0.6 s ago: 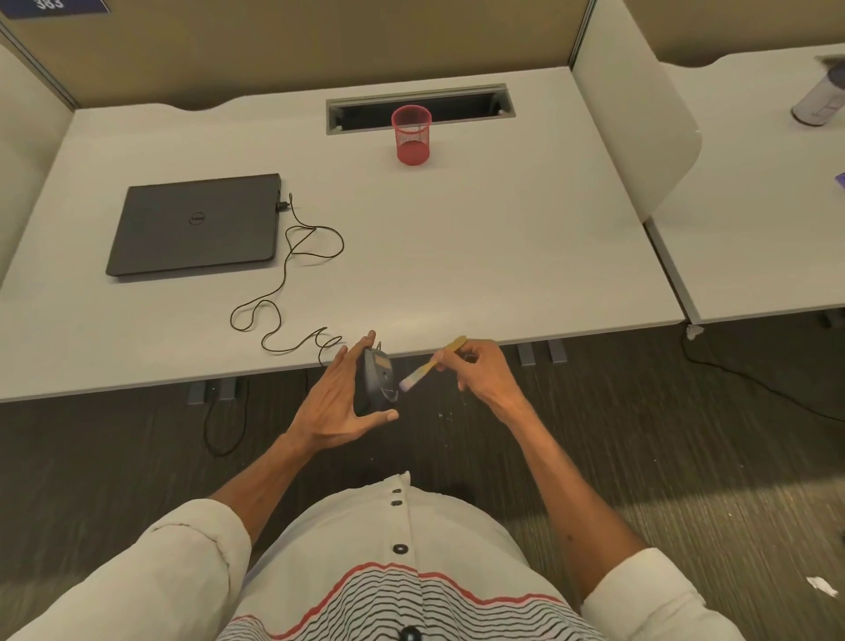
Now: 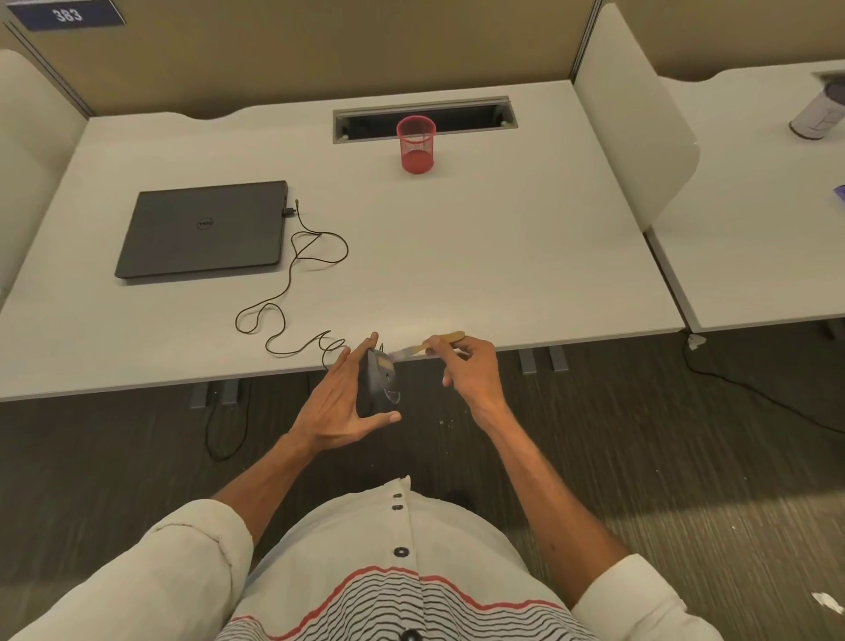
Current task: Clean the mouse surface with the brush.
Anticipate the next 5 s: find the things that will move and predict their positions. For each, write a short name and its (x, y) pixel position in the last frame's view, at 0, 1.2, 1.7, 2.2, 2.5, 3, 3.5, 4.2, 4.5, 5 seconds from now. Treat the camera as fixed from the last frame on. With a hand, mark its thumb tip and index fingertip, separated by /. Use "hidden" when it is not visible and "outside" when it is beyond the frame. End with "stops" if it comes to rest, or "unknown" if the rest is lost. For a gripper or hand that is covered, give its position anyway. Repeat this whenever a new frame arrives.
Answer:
black computer mouse: (379, 382) (377, 393) (369, 385) (372, 384) (373, 384) (380, 369) (382, 359) (392, 347) (394, 332) (390, 280)
small yellow-handled brush: (428, 346) (427, 359) (428, 354) (429, 355) (422, 354) (422, 365) (432, 362) (453, 366) (461, 342) (434, 277)
left hand: (400, 414)/(373, 335) (399, 427)/(370, 342) (390, 420)/(365, 334) (390, 417)/(369, 332) (391, 416)/(373, 331) (399, 398)/(374, 324) (401, 387)/(375, 320) (414, 377)/(382, 307) (425, 360)/(385, 297) (415, 305)/(381, 240)
right hand: (435, 337)/(431, 341) (436, 355)/(430, 364) (440, 349)/(432, 359) (441, 350)/(435, 361) (430, 348)/(426, 357) (431, 361)/(424, 373) (444, 357)/(436, 368) (466, 363)/(460, 369) (475, 334)/(464, 340) (447, 264)/(436, 276)

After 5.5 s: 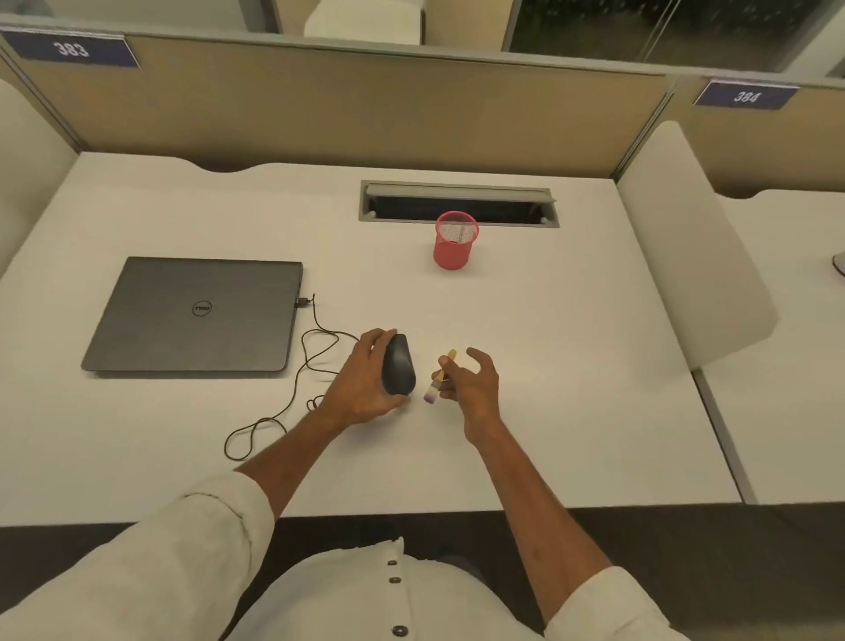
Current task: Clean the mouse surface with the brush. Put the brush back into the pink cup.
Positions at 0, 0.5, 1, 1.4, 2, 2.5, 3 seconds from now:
black computer mouse: (399, 365) (404, 349) stops
small yellow-handled brush: (440, 377) (444, 343) (448, 311) (445, 287) (467, 207) (458, 229) (458, 226)
left hand: (413, 400)/(394, 333) (416, 373)/(399, 312) (420, 356)/(399, 304) (412, 301)/(407, 278) (437, 258)/(425, 231) (435, 262)/(421, 237) (430, 261)/(413, 236)
right hand: (442, 358)/(461, 353) (442, 348)/(437, 340) (443, 322)/(445, 330) (445, 291)/(445, 293) (470, 203)/(477, 202) (460, 218)/(465, 227) (461, 223)/(476, 225)

